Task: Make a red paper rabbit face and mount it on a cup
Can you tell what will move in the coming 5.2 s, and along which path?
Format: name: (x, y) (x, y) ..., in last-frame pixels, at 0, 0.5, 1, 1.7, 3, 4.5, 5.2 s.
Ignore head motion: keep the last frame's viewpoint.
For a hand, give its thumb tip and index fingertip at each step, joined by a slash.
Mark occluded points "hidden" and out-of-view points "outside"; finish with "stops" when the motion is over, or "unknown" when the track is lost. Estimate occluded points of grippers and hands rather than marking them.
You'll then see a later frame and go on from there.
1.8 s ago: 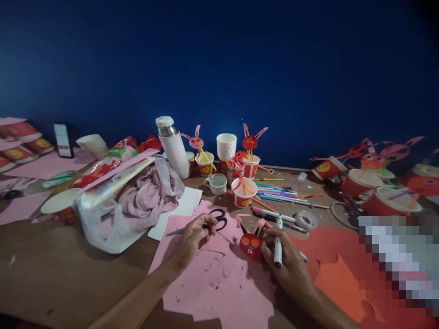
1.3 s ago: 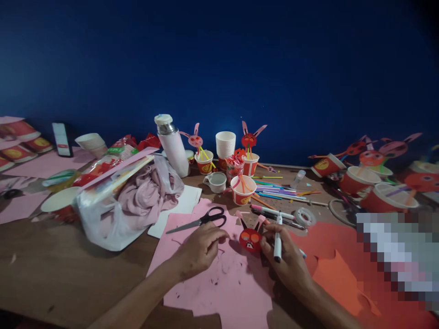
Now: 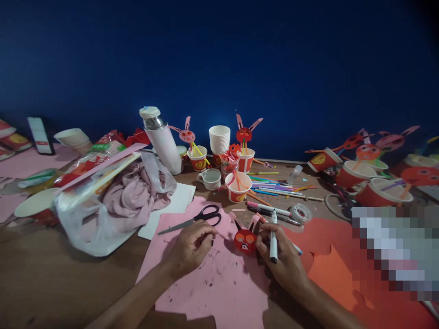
red paper rabbit face: (245, 241) (244, 243) (238, 256) (223, 236) (237, 254) stops
white marker with black tip: (274, 238) (275, 240) (272, 254) (263, 227) (284, 218) (231, 177) (235, 192)
left hand: (209, 234)/(217, 238) (212, 236)/(218, 239) (224, 256)/(227, 258) (214, 239)/(215, 244) (222, 254)/(222, 263) outside (192, 246)/(202, 242)
right hand: (258, 239)/(258, 233) (259, 241)/(259, 234) (254, 256)/(254, 245) (263, 247)/(251, 247) (284, 236)/(274, 227) (259, 181)/(242, 190) (259, 199)/(245, 207)

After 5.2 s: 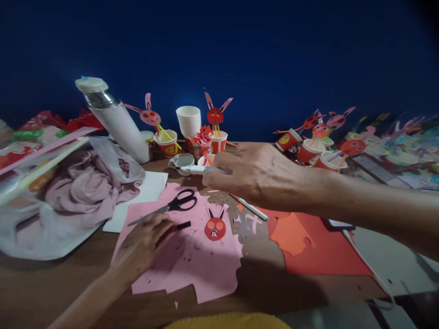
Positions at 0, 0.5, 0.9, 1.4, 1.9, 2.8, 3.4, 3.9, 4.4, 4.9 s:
white marker with black tip: (201, 170) (219, 192) (223, 198) (233, 193) (232, 197) (228, 203) (227, 208) (234, 204) (240, 204) (240, 204)
black marker cap: (184, 225) (184, 225) (198, 213) (211, 194) (210, 197) (215, 203) (214, 208) (223, 200) (227, 194) (227, 194)
left hand: (167, 230)/(179, 225) (176, 228)/(178, 221) (197, 215)/(197, 211) (212, 196)/(211, 193) (211, 198)/(210, 195) (215, 204)/(214, 202) (217, 208)/(214, 209) (196, 183)/(199, 190) (194, 157)/(198, 157) (185, 144)/(188, 148)
right hand: (224, 174)/(213, 184) (235, 196)/(225, 184) (230, 202)/(219, 198) (240, 196)/(233, 193) (238, 199)/(236, 199) (232, 204)/(230, 204) (228, 208)/(228, 213) (238, 202)/(233, 197) (233, 160)/(227, 163) (229, 162)/(226, 168)

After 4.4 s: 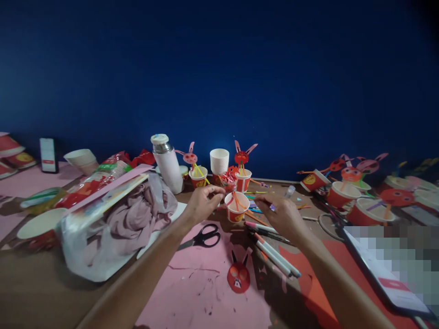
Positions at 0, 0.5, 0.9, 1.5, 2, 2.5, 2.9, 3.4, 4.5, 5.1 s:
left hand: (223, 197)/(226, 196) (218, 185)/(219, 189) (214, 184)/(210, 197) (209, 221)/(196, 237) (210, 243)/(199, 260) (210, 246)/(200, 264) (202, 234)/(192, 251) (188, 220)/(178, 237) (187, 217)/(178, 235) (194, 221)/(185, 238)
right hand: (259, 202)/(253, 204) (254, 204)/(251, 209) (256, 216)/(259, 224) (298, 246)/(298, 257) (269, 254)/(270, 252) (270, 253)/(268, 252) (270, 253)/(268, 253) (270, 252)/(269, 253) (253, 292)/(250, 298) (256, 285)/(257, 291)

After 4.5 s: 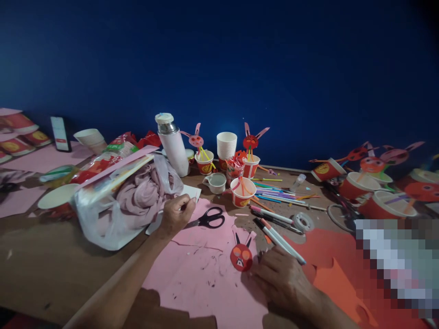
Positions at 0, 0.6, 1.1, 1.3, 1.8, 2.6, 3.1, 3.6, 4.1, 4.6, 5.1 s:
black-handled scissors: (201, 221) (201, 221) (201, 221) (201, 221) (201, 221) (201, 221) (201, 221) (203, 218) (195, 206) stops
left hand: (193, 198)/(185, 214) (200, 202)/(191, 217) (203, 204)/(194, 219) (205, 206)/(195, 219) (206, 206)/(196, 220) (206, 207)/(195, 221) (175, 191)/(180, 206) (206, 219)/(204, 217) (194, 211)/(196, 211) (191, 208)/(193, 204) (194, 209)/(195, 204)
right hand: (256, 271)/(253, 276) (259, 265)/(259, 270) (259, 264)/(259, 268) (260, 265)/(260, 269) (260, 264)/(260, 269) (260, 262)/(258, 267) (260, 260)/(255, 263) (262, 260)/(256, 264) (262, 258)/(256, 264) (261, 262)/(257, 270) (262, 260)/(260, 270)

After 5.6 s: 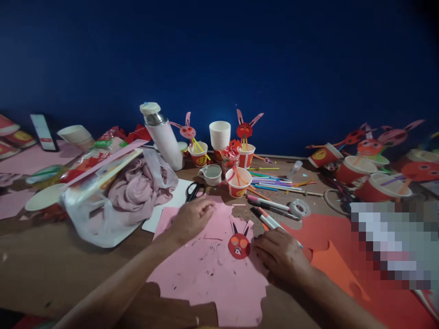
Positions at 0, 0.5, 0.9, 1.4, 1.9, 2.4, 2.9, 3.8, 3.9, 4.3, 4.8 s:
roll of clear tape: (299, 208) (299, 208) (300, 208) (305, 200) (257, 170) (254, 180) (253, 186) (245, 188) (244, 188) (249, 191) (254, 185)
left hand: (212, 208)/(214, 209) (232, 217)/(237, 219) (233, 221)/(239, 223) (235, 220)/(240, 226) (243, 154)/(249, 174) (253, 175)/(249, 178) (248, 169)/(250, 188) (241, 173)/(243, 184) (242, 176)/(244, 183) (239, 191)/(245, 190) (243, 191)/(251, 185)
right hand: (258, 243)/(254, 248) (288, 216)/(282, 218) (310, 208)/(306, 206) (312, 204)/(306, 204) (276, 165)/(263, 172) (264, 176)/(254, 173) (262, 181)/(250, 179) (258, 185)/(247, 178) (255, 187)/(247, 178) (261, 192)/(250, 179) (269, 180)/(257, 171)

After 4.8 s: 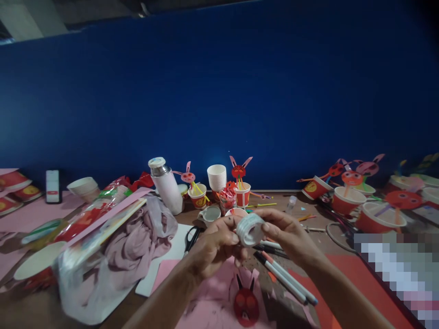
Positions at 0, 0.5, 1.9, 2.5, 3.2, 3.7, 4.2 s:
roll of clear tape: (250, 230) (249, 221) (248, 233) (247, 235) (249, 239) (250, 236) (252, 233)
left hand: (239, 240)/(246, 232) (248, 232)/(252, 223) (240, 234)/(246, 233) (234, 237)/(240, 238) (244, 243)/(252, 247) (237, 248)/(254, 246) (242, 244)/(254, 246)
right hand: (261, 226)/(250, 217) (256, 219)/(249, 219) (255, 233)/(243, 225) (250, 239)/(247, 233) (249, 241)/(242, 236) (255, 236)/(249, 232) (257, 234)/(251, 230)

